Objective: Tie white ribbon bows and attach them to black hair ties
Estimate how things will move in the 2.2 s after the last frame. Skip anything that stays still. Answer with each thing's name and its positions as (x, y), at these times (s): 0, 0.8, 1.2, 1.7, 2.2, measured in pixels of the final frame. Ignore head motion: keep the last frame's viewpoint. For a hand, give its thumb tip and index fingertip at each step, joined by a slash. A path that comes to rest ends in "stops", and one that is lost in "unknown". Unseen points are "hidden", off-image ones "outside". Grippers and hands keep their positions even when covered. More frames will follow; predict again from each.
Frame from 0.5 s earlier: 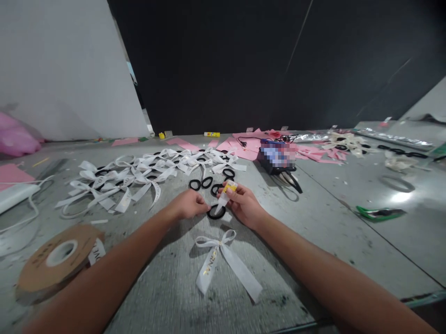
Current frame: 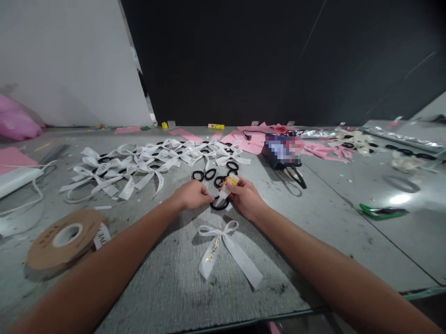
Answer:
right hand: (225, 182)/(227, 181) (224, 183)/(228, 183) (224, 183)/(229, 183) (224, 184)/(229, 183) (220, 192)/(221, 183)

